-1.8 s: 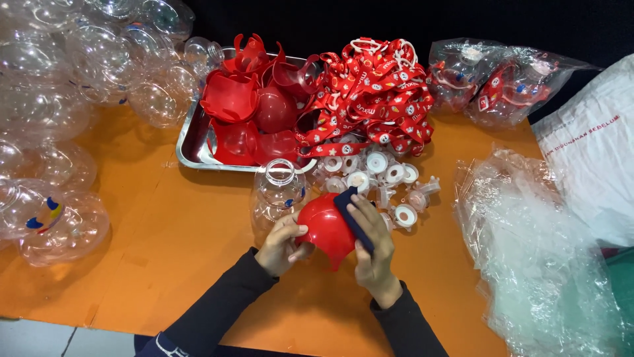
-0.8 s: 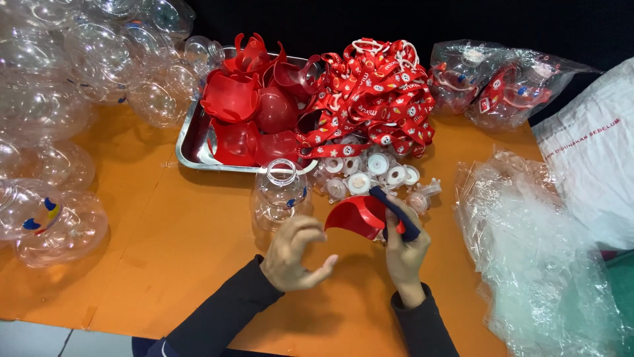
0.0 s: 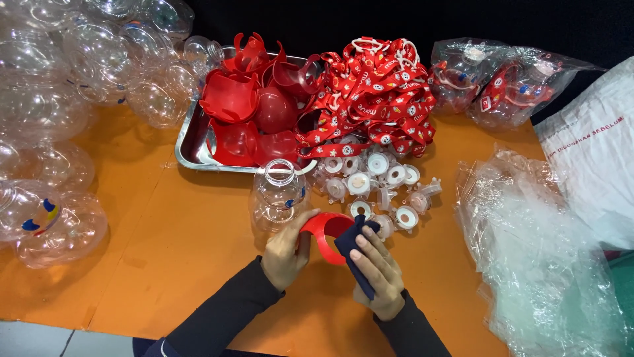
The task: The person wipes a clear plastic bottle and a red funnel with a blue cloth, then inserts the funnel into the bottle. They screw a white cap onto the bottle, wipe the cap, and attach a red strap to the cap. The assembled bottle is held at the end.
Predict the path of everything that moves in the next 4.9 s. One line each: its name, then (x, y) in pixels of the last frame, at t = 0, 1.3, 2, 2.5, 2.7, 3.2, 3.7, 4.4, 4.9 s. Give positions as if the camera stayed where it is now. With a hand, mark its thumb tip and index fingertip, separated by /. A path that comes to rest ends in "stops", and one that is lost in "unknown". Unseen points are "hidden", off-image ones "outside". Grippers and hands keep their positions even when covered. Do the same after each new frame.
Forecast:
red curved plastic shell (funnel): (329, 234) (327, 240) (335, 232) (332, 229) (343, 227) (332, 250) (336, 255) (334, 240) (332, 224)
dark blue cloth: (356, 250) (339, 243) (338, 266) (337, 258) (337, 252) (350, 246) (351, 240) (356, 231) (364, 234)
left hand: (309, 228)/(314, 211) (316, 232)/(322, 220) (314, 232)/(324, 218) (314, 232)/(323, 217) (315, 237)/(325, 229) (320, 244)/(330, 231) (320, 249)/(333, 237) (316, 244)/(326, 229) (328, 252)/(336, 259)
right hand: (360, 263)/(353, 253) (355, 265)/(334, 242) (357, 301)/(330, 267) (341, 264)/(333, 251) (357, 276)/(332, 245) (363, 275)/(344, 238) (362, 266)/(344, 231) (331, 260)/(350, 211) (326, 254)/(369, 219)

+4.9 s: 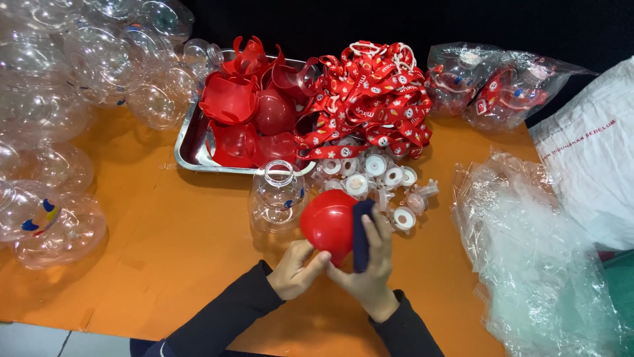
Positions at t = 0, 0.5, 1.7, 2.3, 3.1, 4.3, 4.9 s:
red curved plastic shell (funnel): (330, 224) (333, 234) (328, 240) (331, 239) (330, 239) (344, 230) (327, 214)
dark blue cloth: (362, 234) (362, 219) (355, 224) (354, 222) (324, 245) (379, 213) (328, 241)
left hand: (326, 252)/(334, 258) (322, 248)/(327, 254) (306, 235)/(320, 235) (316, 243)/(322, 249) (330, 271)/(313, 273) (320, 238)/(323, 208) (306, 229)/(308, 201)
right hand: (324, 254)/(367, 219) (367, 240)/(364, 208) (360, 243)/(349, 213) (362, 236)/(350, 210) (332, 269)/(313, 242) (365, 219)/(369, 211) (335, 256)/(319, 232)

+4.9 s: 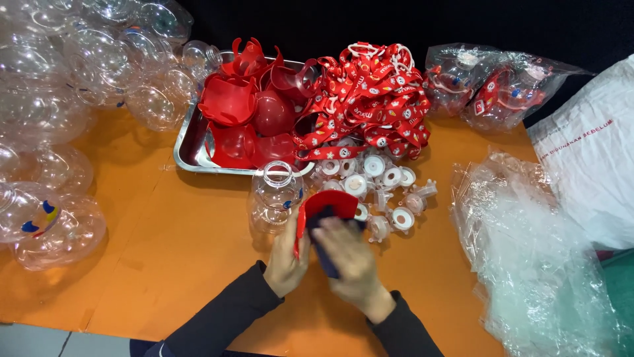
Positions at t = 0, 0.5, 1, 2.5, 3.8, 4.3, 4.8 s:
red curved plastic shell (funnel): (326, 214) (321, 222) (320, 221) (328, 218) (339, 224) (337, 224) (330, 219)
left hand: (305, 229)/(307, 201) (298, 234)/(303, 207) (297, 231)/(304, 207) (304, 228)/(309, 209) (309, 225)/(328, 227) (308, 225)/(326, 233) (302, 220)/(322, 213)
right hand: (334, 256)/(318, 232) (318, 266)/(303, 236) (316, 266)/(302, 236) (329, 258)/(309, 234) (316, 264)/(314, 228) (321, 262)/(313, 228) (327, 264)/(312, 227)

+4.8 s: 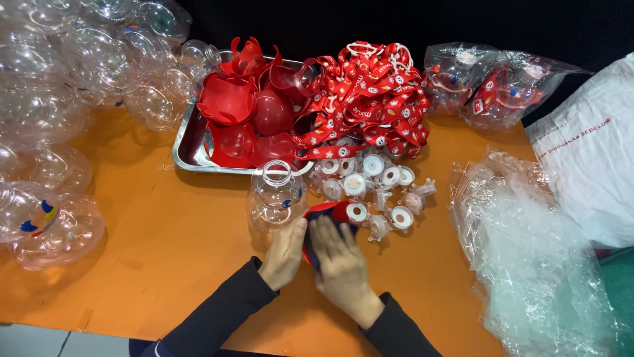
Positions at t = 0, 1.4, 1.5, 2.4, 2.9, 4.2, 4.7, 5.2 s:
red curved plastic shell (funnel): (330, 218) (318, 219) (318, 219) (332, 228) (326, 234) (334, 216) stops
dark blue cloth: (321, 236) (333, 223) (344, 219) (347, 221) (348, 214) (323, 259) (324, 263) (321, 270)
left hand: (302, 219)/(322, 212) (308, 228)/(308, 195) (310, 228)/(309, 196) (330, 245)/(326, 208) (328, 242)/(329, 215) (315, 232)/(324, 207) (304, 236)/(326, 211) (305, 236)/(321, 207)
right hand: (327, 263)/(312, 226) (347, 241)/(330, 209) (353, 236)/(345, 202) (336, 235)/(351, 206) (341, 230)/(353, 200) (334, 263)/(312, 230) (326, 277)/(309, 243) (321, 284)/(307, 248)

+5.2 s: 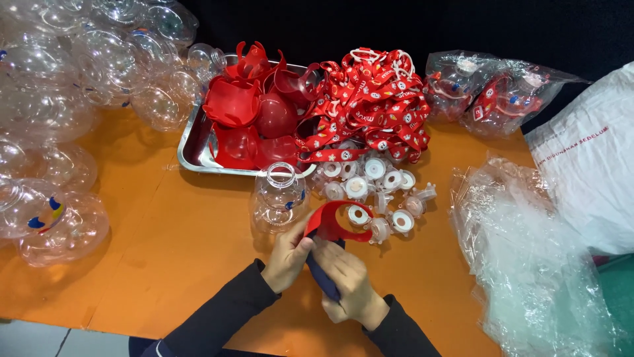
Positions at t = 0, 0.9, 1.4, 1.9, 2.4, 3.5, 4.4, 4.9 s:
red curved plastic shell (funnel): (335, 220) (345, 234) (324, 220) (337, 232) (304, 226) (310, 213) (374, 187) (369, 189)
dark blue cloth: (324, 272) (386, 237) (337, 235) (328, 247) (387, 216) (332, 247) stops
clear plastic bottle with printed face: (279, 203) (279, 203) (279, 203) (279, 203) (279, 203) (279, 203) (279, 197) (246, 196)
left hand: (308, 239)/(324, 210) (327, 245)/(334, 215) (325, 240)/(328, 215) (335, 261)/(327, 255) (291, 253)/(294, 240) (297, 237)/(302, 230) (300, 218)/(256, 167) (260, 209)/(214, 166)
right hand: (324, 286)/(309, 250) (375, 232)/(365, 217) (331, 251)/(333, 224) (329, 260)/(316, 237) (392, 221)/(394, 214) (327, 277)/(345, 196) (391, 211)/(392, 196) (381, 205)/(386, 181)

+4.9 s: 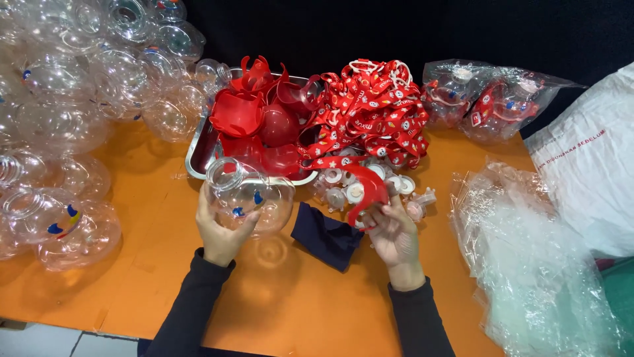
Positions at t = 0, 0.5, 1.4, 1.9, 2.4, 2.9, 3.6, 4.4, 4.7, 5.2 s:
red curved plastic shell (funnel): (369, 193) (364, 276) (364, 276) (377, 224) (362, 189) (327, 199) (321, 203) (281, 218) (279, 219) (272, 217)
dark blue cloth: (327, 237) (323, 237) (291, 195) (276, 198) stops
clear plastic bottle with printed face: (250, 199) (259, 215) (255, 213) (301, 236) (328, 247) (332, 256) (325, 251) (320, 253) (318, 246) (307, 249)
left hand: (264, 213)/(219, 172) (265, 236)/(243, 191) (262, 233)/(244, 196) (305, 268)/(298, 202) (321, 273)/(326, 211) (331, 285)/(331, 209) (328, 284)/(322, 217) (312, 272)/(300, 231) (316, 260)/(294, 223) (262, 210)/(268, 209)
right hand: (381, 209)/(385, 185) (356, 216)/(348, 220) (276, 231)/(272, 225) (399, 204)/(392, 187) (385, 202)/(392, 191) (353, 210)/(350, 200) (349, 219)/(343, 200) (347, 229)/(323, 219) (347, 238)/(333, 197) (336, 264)/(324, 213)

